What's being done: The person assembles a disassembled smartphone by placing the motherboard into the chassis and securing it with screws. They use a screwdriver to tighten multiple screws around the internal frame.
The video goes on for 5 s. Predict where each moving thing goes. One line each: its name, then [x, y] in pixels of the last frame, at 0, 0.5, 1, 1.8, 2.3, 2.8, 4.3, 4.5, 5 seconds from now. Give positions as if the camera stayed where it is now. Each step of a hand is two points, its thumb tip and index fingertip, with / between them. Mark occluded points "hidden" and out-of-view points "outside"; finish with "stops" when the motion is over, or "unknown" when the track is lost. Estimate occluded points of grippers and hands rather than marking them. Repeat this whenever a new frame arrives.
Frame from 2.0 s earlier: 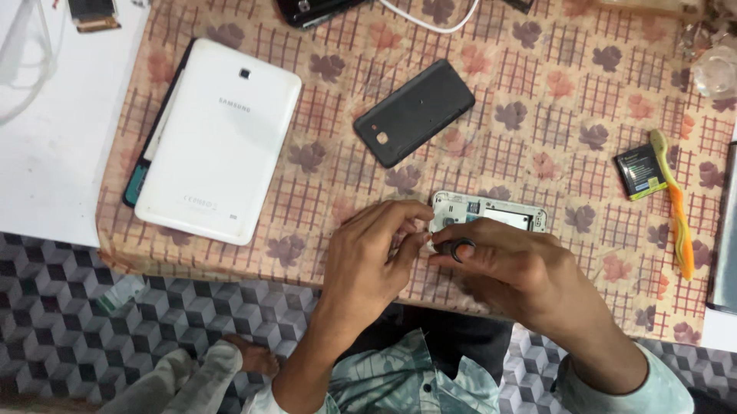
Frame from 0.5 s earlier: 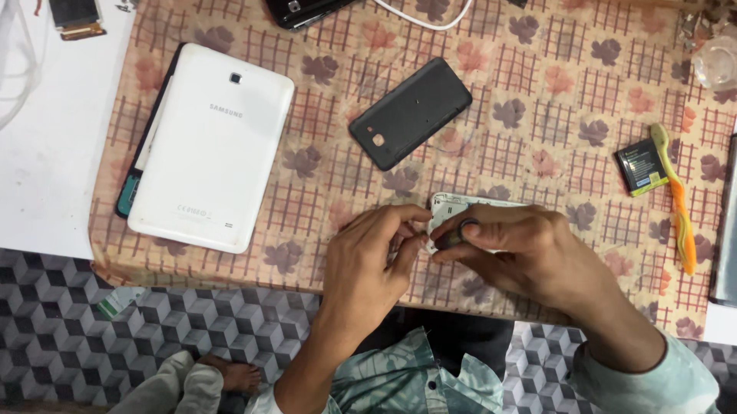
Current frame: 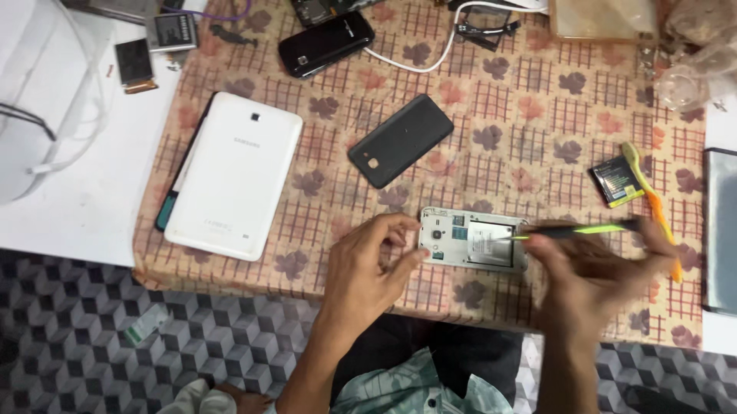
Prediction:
green and black screwdriver: [570, 231] [631, 255] [628, 261] [647, 261] [639, 279] [631, 283] [614, 252] stops
left hand: [422, 249]/[413, 224] [392, 174]/[402, 147] [400, 129]/[422, 120] [507, 234]/[525, 243] [535, 256]/[544, 252] [533, 257]/[538, 253] [519, 235]/[529, 230] [516, 236]/[526, 231] [474, 217]/[486, 193]
right hand: [542, 234]/[636, 221] [620, 258]/[683, 259] [613, 262]/[685, 258] [643, 262]/[701, 258] [616, 266]/[708, 287] [606, 271]/[699, 290] [583, 249]/[680, 261] [578, 250]/[671, 264] [582, 247]/[678, 264]

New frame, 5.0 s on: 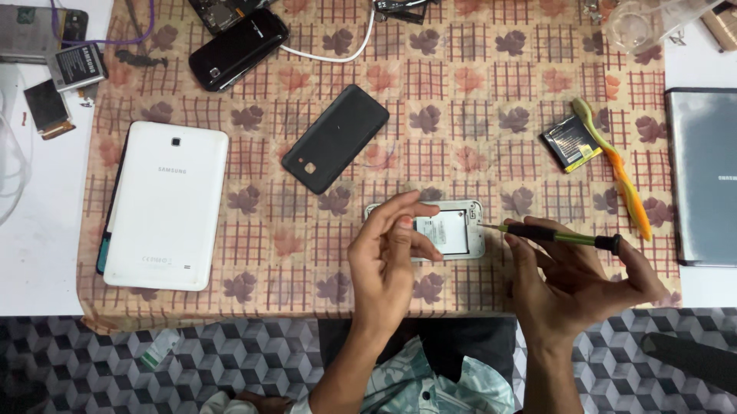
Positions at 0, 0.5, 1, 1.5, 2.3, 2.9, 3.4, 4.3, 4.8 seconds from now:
green and black screwdriver: [550, 235] [510, 220] [493, 221] [490, 219] [538, 231] [544, 231] [547, 238] [537, 246] [572, 224]
left hand: [407, 220]/[417, 193] [382, 235]/[369, 213] [381, 232]/[372, 222] [385, 233]/[374, 229] [466, 254]/[416, 191] [455, 240]/[418, 193] [456, 240]/[421, 195] [451, 242]/[427, 207] [449, 235]/[424, 196]
right hand: [526, 232]/[610, 242] [491, 223]/[559, 224] [477, 232]/[545, 221] [476, 229]/[542, 218] [524, 227]/[607, 232] [526, 230]/[612, 231] [527, 237]/[614, 241] [498, 246]/[598, 248] [542, 224]/[644, 230]

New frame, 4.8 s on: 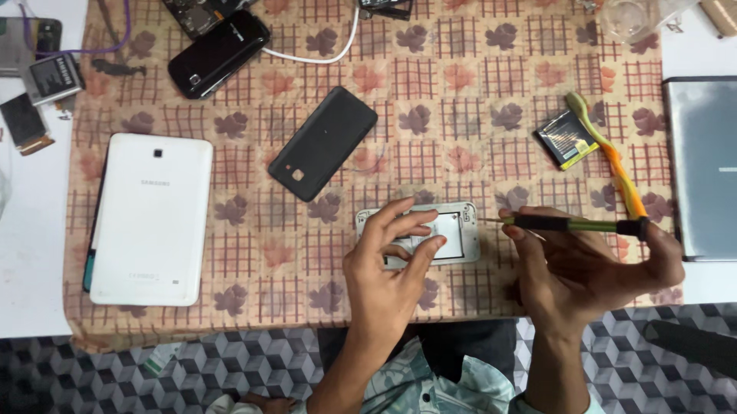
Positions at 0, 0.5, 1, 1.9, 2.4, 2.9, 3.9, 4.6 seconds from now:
green and black screwdriver: [562, 224] [550, 218] [543, 216] [545, 210] [544, 211] [544, 211] [538, 217] [548, 231]
left hand: [437, 239]/[410, 200] [435, 237]/[422, 217] [435, 238]/[428, 226] [435, 236]/[427, 224] [435, 237]/[427, 223] [467, 253]/[450, 204] [473, 254]/[449, 196] [465, 251]/[435, 193]
right hand: [532, 224]/[635, 230] [518, 225]/[608, 210] [515, 226]/[596, 213] [515, 219]/[602, 203] [516, 219]/[597, 206] [513, 223]/[597, 209] [512, 233]/[599, 196] [511, 239]/[608, 218]

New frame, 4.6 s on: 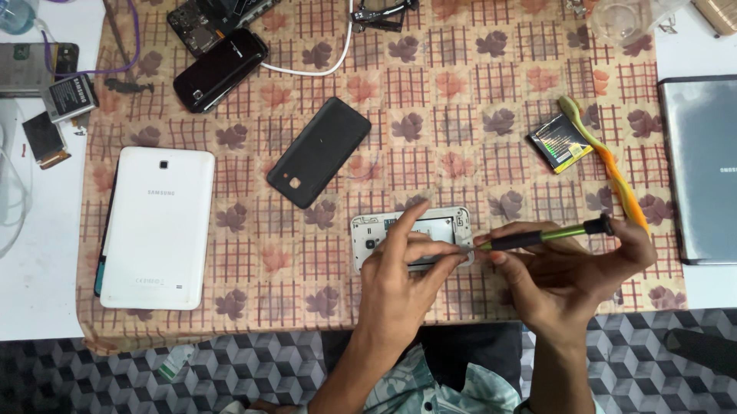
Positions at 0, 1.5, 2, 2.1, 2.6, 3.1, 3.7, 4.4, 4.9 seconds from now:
green and black screwdriver: [538, 237] [547, 221] [539, 219] [537, 219] [537, 220] [533, 224] [496, 228] [481, 219] [489, 219]
left hand: [458, 257]/[425, 201] [463, 256]/[424, 196] [450, 249]/[429, 209] [451, 249]/[429, 208] [450, 250]/[429, 212] [450, 251]/[433, 214] [447, 252]/[434, 215] [452, 257]/[440, 218] [452, 261]/[440, 219]
right hand: [504, 245]/[595, 224] [522, 234]/[609, 215] [515, 229]/[593, 212] [513, 228]/[593, 214] [512, 231]/[589, 217] [507, 231]/[583, 221] [488, 240]/[531, 219] [472, 235]/[517, 197] [485, 238]/[520, 197]

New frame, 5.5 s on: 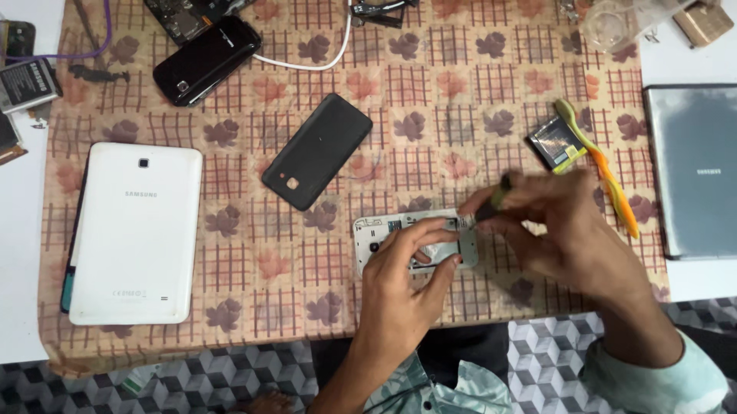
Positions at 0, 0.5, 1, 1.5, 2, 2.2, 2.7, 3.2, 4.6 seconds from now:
green and black screwdriver: [492, 202] [487, 214] [484, 212] [507, 195] [563, 229] [570, 234] [570, 232] [558, 245] [553, 251]
black phone back cover: [317, 151] [317, 151] [317, 151] [317, 151] [317, 151] [328, 153] [340, 159] stops
left hand: [456, 259]/[442, 219] [451, 259]/[437, 217] [450, 256]/[434, 216] [278, 220]/[277, 194] [287, 157]/[305, 133] [306, 144]/[319, 133] [426, 235]/[439, 228] [456, 232]/[458, 230] [455, 235]/[455, 235]
right hand: [488, 221]/[547, 151] [480, 233]/[494, 209] [478, 225]/[512, 192] [487, 213]/[556, 181] [532, 234]/[625, 223] [540, 234]/[632, 225] [546, 235]/[628, 197] [528, 237]/[605, 241] [522, 236]/[598, 252]

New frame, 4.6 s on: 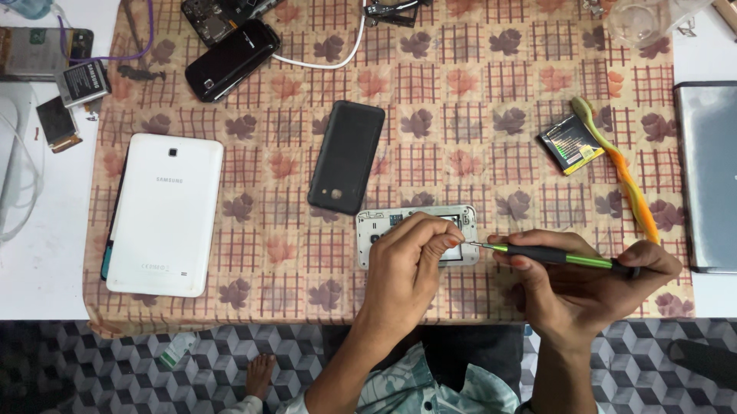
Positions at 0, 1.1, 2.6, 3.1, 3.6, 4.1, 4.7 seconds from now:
green and black screwdriver: [554, 255] [553, 237] [532, 222] [489, 207] [523, 189] [525, 183] [526, 178]
left hand: [455, 235]/[457, 235] [433, 226]/[445, 199] [339, 253]/[354, 238] [343, 253]/[328, 247] [345, 262]/[353, 212] [362, 256]/[351, 211] [367, 267]/[389, 227]
right hand: [525, 239]/[600, 257] [522, 227]/[597, 234] [503, 224]/[553, 208] [480, 221]/[507, 192] [528, 203]/[550, 158] [521, 206]/[559, 152] [517, 206]/[566, 145]

